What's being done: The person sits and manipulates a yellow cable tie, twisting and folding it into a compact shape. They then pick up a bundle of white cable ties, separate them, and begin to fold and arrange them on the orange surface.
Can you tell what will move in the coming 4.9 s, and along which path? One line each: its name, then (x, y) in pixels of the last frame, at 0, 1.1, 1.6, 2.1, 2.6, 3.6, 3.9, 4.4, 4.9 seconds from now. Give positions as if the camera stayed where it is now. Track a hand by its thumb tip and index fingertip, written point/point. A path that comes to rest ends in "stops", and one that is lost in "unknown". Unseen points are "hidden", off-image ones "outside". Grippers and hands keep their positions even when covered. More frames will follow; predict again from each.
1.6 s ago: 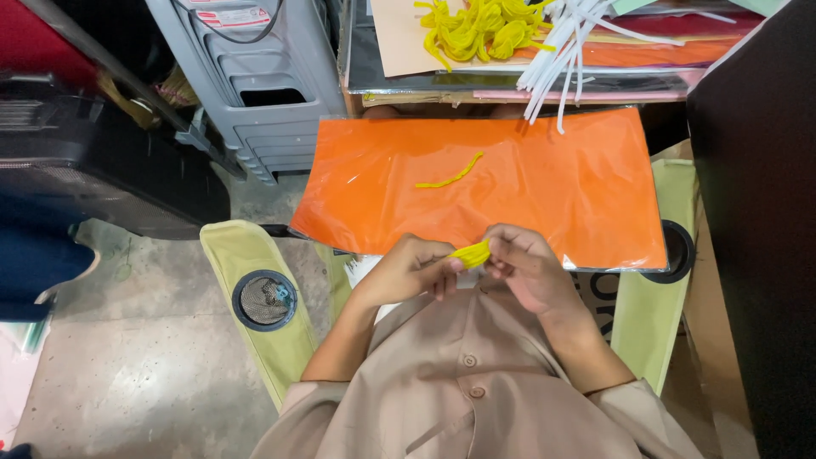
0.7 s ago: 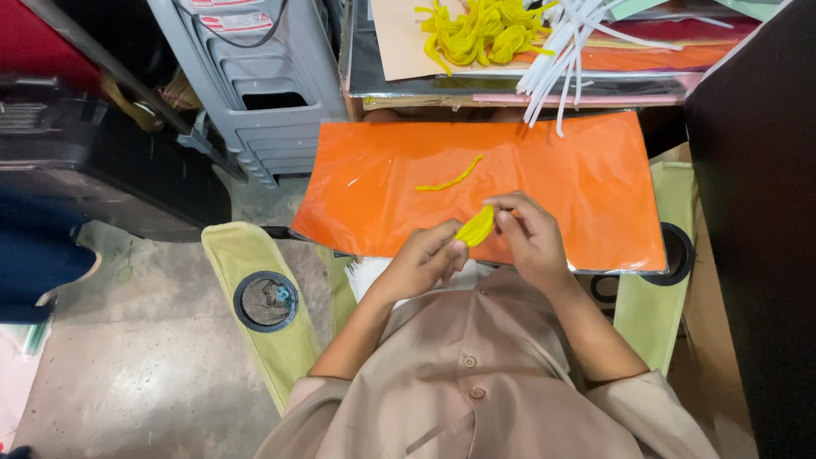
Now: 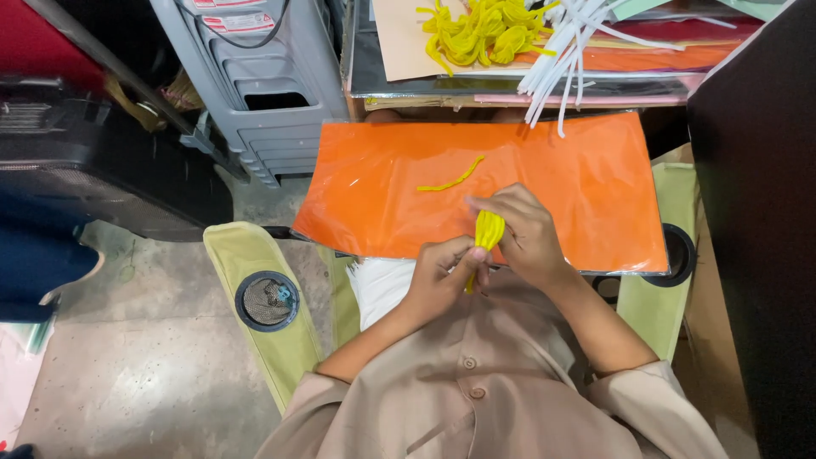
folded yellow pipe cleaner petal: (488, 231) (481, 245) (475, 244) (478, 238) (481, 240) (470, 226) (470, 229) (461, 237) (466, 249)
left hand: (485, 248)/(493, 267) (491, 250)/(444, 213) (488, 253)/(437, 218) (483, 253)/(480, 285) (485, 255)/(486, 281) (464, 246)/(465, 240) (458, 241)/(462, 245) (460, 245)/(461, 254) (467, 256)/(466, 266)
right hand: (484, 222)/(467, 198) (478, 244)/(468, 225) (470, 248)/(462, 228) (472, 235)/(476, 214) (474, 235)/(467, 215) (475, 241)/(473, 244) (476, 241)/(476, 248) (465, 252)/(472, 252) (474, 256)/(477, 267)

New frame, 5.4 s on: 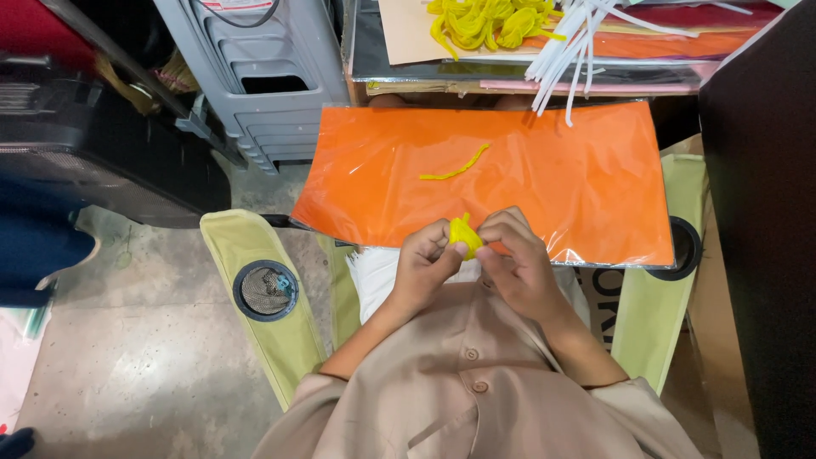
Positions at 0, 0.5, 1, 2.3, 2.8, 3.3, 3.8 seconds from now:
folded yellow pipe cleaner petal: (464, 237) (470, 231) (471, 230) (471, 240) (477, 230) (485, 239) (470, 252)
left hand: (466, 242)/(464, 254) (475, 250)/(465, 254) (472, 248)/(466, 253) (462, 247)/(459, 260) (476, 248)/(473, 262) (467, 250)/(467, 266) (447, 247)/(448, 271)
right hand: (477, 247)/(475, 254) (479, 246)/(483, 246) (471, 249)/(471, 247) (471, 248)/(471, 259) (500, 209)/(478, 229) (504, 223)/(501, 240) (500, 240)/(481, 252)

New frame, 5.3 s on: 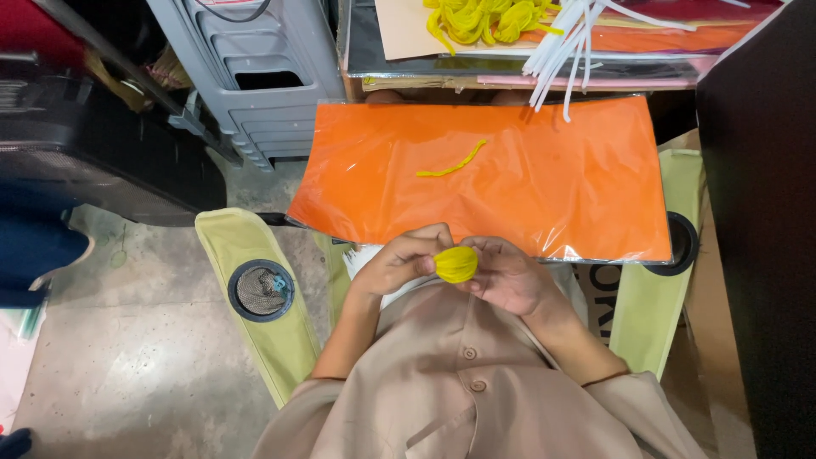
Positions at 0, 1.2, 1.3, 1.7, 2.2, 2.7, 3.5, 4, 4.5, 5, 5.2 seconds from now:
short yellow pipe cleaner piece: (456, 167) (456, 167) (456, 167) (423, 151) outside (540, 26) hidden hidden hidden hidden hidden
left hand: (440, 259)/(447, 273) (404, 211)/(404, 187) (414, 201)/(407, 162) (396, 189)/(384, 158) (394, 192)/(402, 191) (396, 192)/(405, 194) (399, 190)/(405, 193) (398, 190)/(406, 192) (400, 188)/(407, 191) (392, 180)/(401, 181) (391, 183)/(399, 183)
right hand: (470, 252)/(456, 257) (536, 72)/(532, 84) (492, 131)/(488, 125) (446, 152)/(441, 152) outside (515, 54)/(563, 19) (562, 6)/(564, 7) outside (476, 1)/outside outside outside

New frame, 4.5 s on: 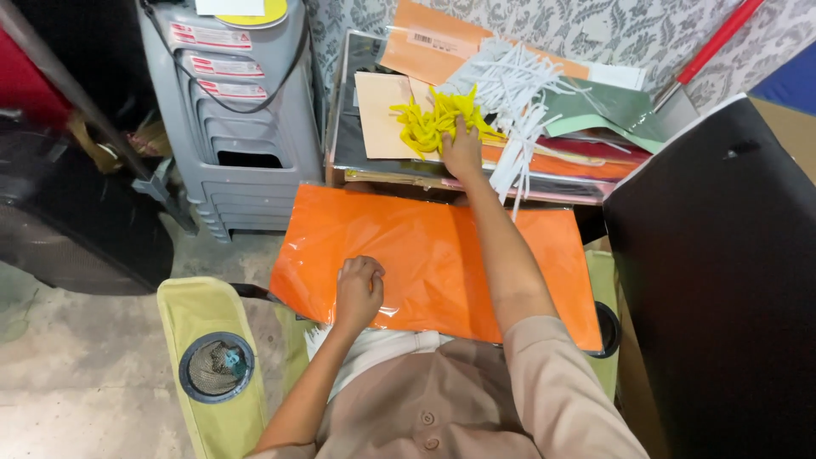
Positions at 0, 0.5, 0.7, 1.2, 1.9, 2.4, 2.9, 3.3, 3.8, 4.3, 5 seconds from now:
bundle of white pipe cleaners: (474, 71) (474, 71) (474, 71) (474, 71) (441, 68) (417, 67) (412, 47) (439, 25) hidden hidden (483, 244)
orange plastic-wrapped sheet: (436, 266) (436, 266) (436, 266) (436, 266) (436, 266) (436, 266) (436, 266) (436, 266) (436, 266) (443, 266) (460, 255)
folded yellow pipe cleaner petal: hidden hidden hidden hidden (424, 126) (424, 97) (312, 132) (283, 283) (283, 283) hidden hidden
left hand: (376, 276)/(382, 279) (370, 269)/(379, 270) (369, 271)/(377, 271) (379, 279)/(387, 280) (380, 286)/(387, 283) (380, 289)/(387, 286) (369, 265)/(380, 265) (360, 262)/(370, 264) (372, 286)/(380, 285) (421, 317)/(438, 294) (453, 324)/(464, 310)
right hand: (446, 131)/(459, 115) (494, 76)/(501, 69) (455, 70)/(459, 76) (422, 83)/(436, 109) (424, 110)/(432, 101) (447, 55)/(444, 58) (431, 79)/(443, 36) (425, 85)/(428, 79) unknown

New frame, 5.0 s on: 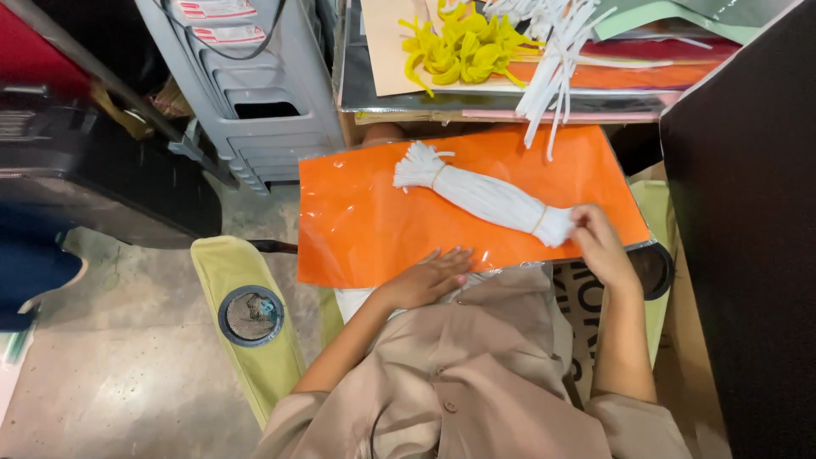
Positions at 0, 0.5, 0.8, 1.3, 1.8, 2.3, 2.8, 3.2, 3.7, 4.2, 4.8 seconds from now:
bundle of white pipe cleaners: (485, 195) (470, 186) (472, 193) (475, 197) (574, 166) (571, 201) (570, 203) (631, 170) (490, 208) (448, 216) (384, 260)
orange plastic-wrapped sheet: (467, 207) (457, 221) (445, 218) (455, 217) (452, 221) (444, 217) (443, 216) (450, 216) (452, 222) (460, 223) (461, 223)
tan rubber band: (538, 221) hidden hidden hidden (533, 247) (527, 243) (527, 248) hidden hidden hidden hidden
tan rubber band: (437, 176) (432, 170) (438, 172) (440, 178) (589, 122) (597, 165) (595, 166) (657, 132) (442, 195) (406, 205) (339, 239)
left hand: (463, 279)/(476, 262) (499, 256)/(501, 229) (417, 201)/(404, 181) (328, 174)/(320, 168) (531, 276)/(541, 243) (425, 202)/(417, 177) (312, 214)/(299, 198) (447, 232)/(435, 181) (507, 278)/(526, 258) (497, 297)/(507, 295) (351, 226)/(369, 221)
right hand: (573, 226)/(575, 215) (491, 218)/(500, 186) (491, 224)/(505, 196) (496, 227)/(509, 202) (536, 206)/(541, 210) (548, 212)/(532, 222) (543, 218)/(533, 228) (572, 216)/(600, 210) (532, 233)/(517, 195) (471, 244)/(476, 209) (442, 300)/(433, 269)

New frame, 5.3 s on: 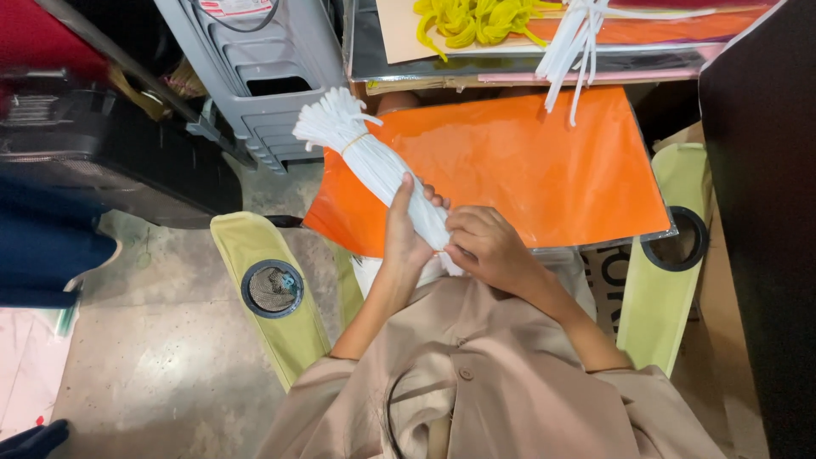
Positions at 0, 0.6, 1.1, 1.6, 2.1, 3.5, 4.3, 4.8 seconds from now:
bundle of white pipe cleaners: (386, 176) (308, 191) (377, 171) (496, 212) (477, 207) (480, 250) (479, 267) (476, 271)
tan rubber band: (442, 250) hidden hidden (448, 143) stops
tan rubber band: (354, 142) (255, 166) (373, 132) (513, 190) (509, 191) (571, 201) (578, 212) hidden
left hand: (405, 174)/(421, 184) (324, 177)/(338, 182) (398, 209)/(396, 205) (482, 262)/(481, 232) (450, 247)/(455, 228) (453, 280)/(452, 253) (440, 288)/(462, 259) (441, 285)/(458, 266)
right hand: (444, 247)/(464, 252) (445, 246)/(469, 248) (498, 193)/(504, 167) (524, 194)/(527, 194) (531, 213)/(537, 208) (591, 190)/(580, 198) (626, 184)/(617, 191) (543, 217)/(541, 222)

